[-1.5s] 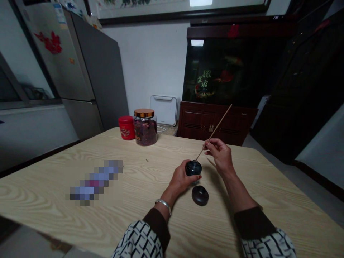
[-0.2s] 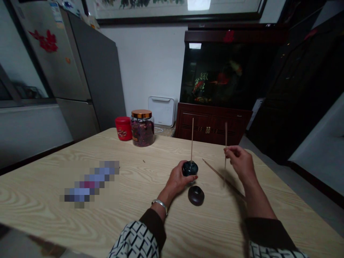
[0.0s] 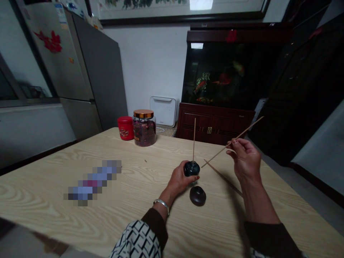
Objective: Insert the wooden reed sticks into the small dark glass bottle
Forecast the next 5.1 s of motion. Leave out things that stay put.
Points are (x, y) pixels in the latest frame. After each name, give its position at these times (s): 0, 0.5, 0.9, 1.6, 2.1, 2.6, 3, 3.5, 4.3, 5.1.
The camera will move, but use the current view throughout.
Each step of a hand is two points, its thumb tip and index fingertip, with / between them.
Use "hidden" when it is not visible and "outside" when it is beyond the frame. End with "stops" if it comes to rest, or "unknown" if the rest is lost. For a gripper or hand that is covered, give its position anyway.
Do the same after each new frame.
wooden reed stick: (232, 142) (218, 136) (203, 143) stops
wooden reed stick: hidden hidden hidden (221, 175) (221, 168) (229, 147) (220, 143) (209, 147) stops
wooden reed stick: hidden hidden hidden hidden hidden hidden hidden hidden (223, 162) (228, 141)
right hand: (232, 140)/(234, 141) (215, 138)/(216, 138) (203, 148)/(203, 150) (221, 173)/(221, 176) (222, 166)/(221, 167) (229, 147)/(233, 143) (216, 144)/(220, 141) (217, 166)/(217, 167) (225, 164)/(224, 164) (218, 146)/(220, 144)

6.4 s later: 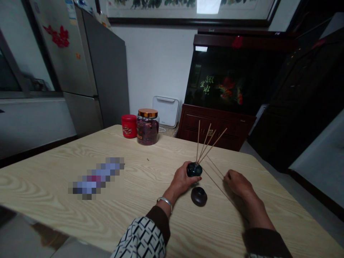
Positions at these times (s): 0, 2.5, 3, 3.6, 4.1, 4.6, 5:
wooden reed stick: (222, 191) hidden (228, 165) (229, 144) (209, 143) hidden hidden

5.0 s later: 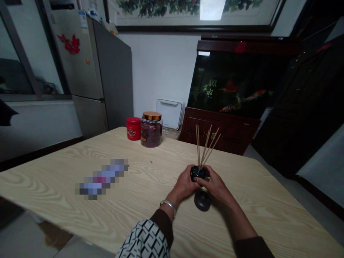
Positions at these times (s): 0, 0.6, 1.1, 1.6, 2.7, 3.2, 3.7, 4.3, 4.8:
small dark glass bottle: (198, 174) (199, 168) (201, 163) (201, 163) (201, 163) (197, 171) (195, 172) stops
round dark bottle cap: (202, 201) (202, 201) (202, 201) (202, 201) (202, 201) (202, 201) (202, 201) (202, 200) (203, 156)
bunch of wooden reed sticks: (206, 147) (208, 142) (209, 137) (209, 137) (209, 137) (220, 137) (233, 138) (228, 196) (228, 196)
left hand: (202, 185)/(198, 168) (191, 174)/(190, 165) (199, 178)/(196, 157) (190, 104)/(186, 64) (192, 171)/(190, 164) (200, 177)/(194, 161) (202, 182)/(195, 166) stops

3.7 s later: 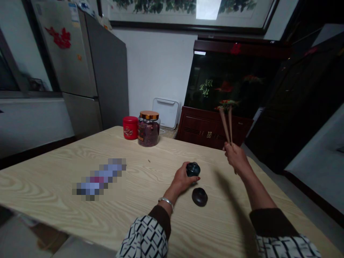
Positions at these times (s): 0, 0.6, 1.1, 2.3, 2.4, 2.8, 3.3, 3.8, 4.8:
small dark glass bottle: (193, 171) (193, 173) (192, 172) (193, 172) (193, 173) (193, 172) (193, 174) (195, 180) (198, 182)
round dark bottle cap: (199, 196) (200, 197) (201, 154) (196, 163) (197, 165) (196, 163) (195, 164) (199, 166) (200, 168)
bunch of wooden reed sticks: (229, 138) (225, 193) stops
left hand: (200, 179)/(193, 165) (200, 181)/(193, 166) (199, 182)/(193, 166) (199, 182)/(194, 167) (199, 182)/(194, 167) (198, 183)/(194, 168) (198, 183)/(194, 167) (194, 161)/(190, 159) (186, 151)/(184, 162)
right hand: (224, 147)/(224, 153) (203, 194)/(204, 185) (202, 156)/(204, 149) (194, 155)/(198, 147) (196, 152)/(201, 146) (195, 170)/(190, 161) (192, 164)/(193, 155) (220, 162)/(218, 179) (219, 152)/(216, 167)

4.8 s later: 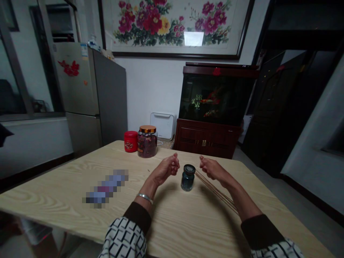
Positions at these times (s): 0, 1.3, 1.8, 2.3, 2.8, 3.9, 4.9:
round dark bottle cap: (189, 169) (189, 169) (203, 170) (200, 197) stops
wooden reed stick: hidden hidden hidden hidden (214, 182) (200, 154) (200, 154)
left hand: (177, 156)/(177, 166) (192, 184)/(188, 174) stops
right hand: (202, 155)/(202, 168) (187, 176)/(184, 163) (199, 172)/(202, 164) (211, 184)/(212, 183) (216, 180)/(216, 183) (207, 172)/(208, 174) (219, 158)/(220, 159)

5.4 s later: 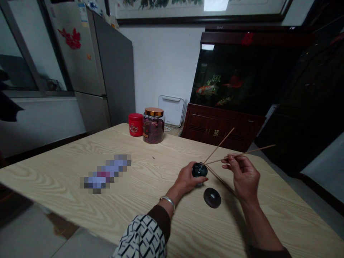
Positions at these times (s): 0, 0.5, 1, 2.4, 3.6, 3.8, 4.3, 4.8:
wooden reed stick: (240, 154) (219, 146) (219, 146) (219, 146) hidden hidden hidden hidden
wooden reed stick: hidden hidden (227, 187) (241, 145) (218, 149) stops
wooden reed stick: hidden hidden hidden hidden (226, 188) (226, 187) (226, 189) (250, 146)
right hand: (230, 157)/(229, 157) (219, 164)/(216, 164) (229, 184)/(227, 186) (231, 150)/(233, 150) (226, 184)/(226, 187) (226, 185)/(226, 187) (227, 185)/(226, 187) (240, 150)/(243, 152)

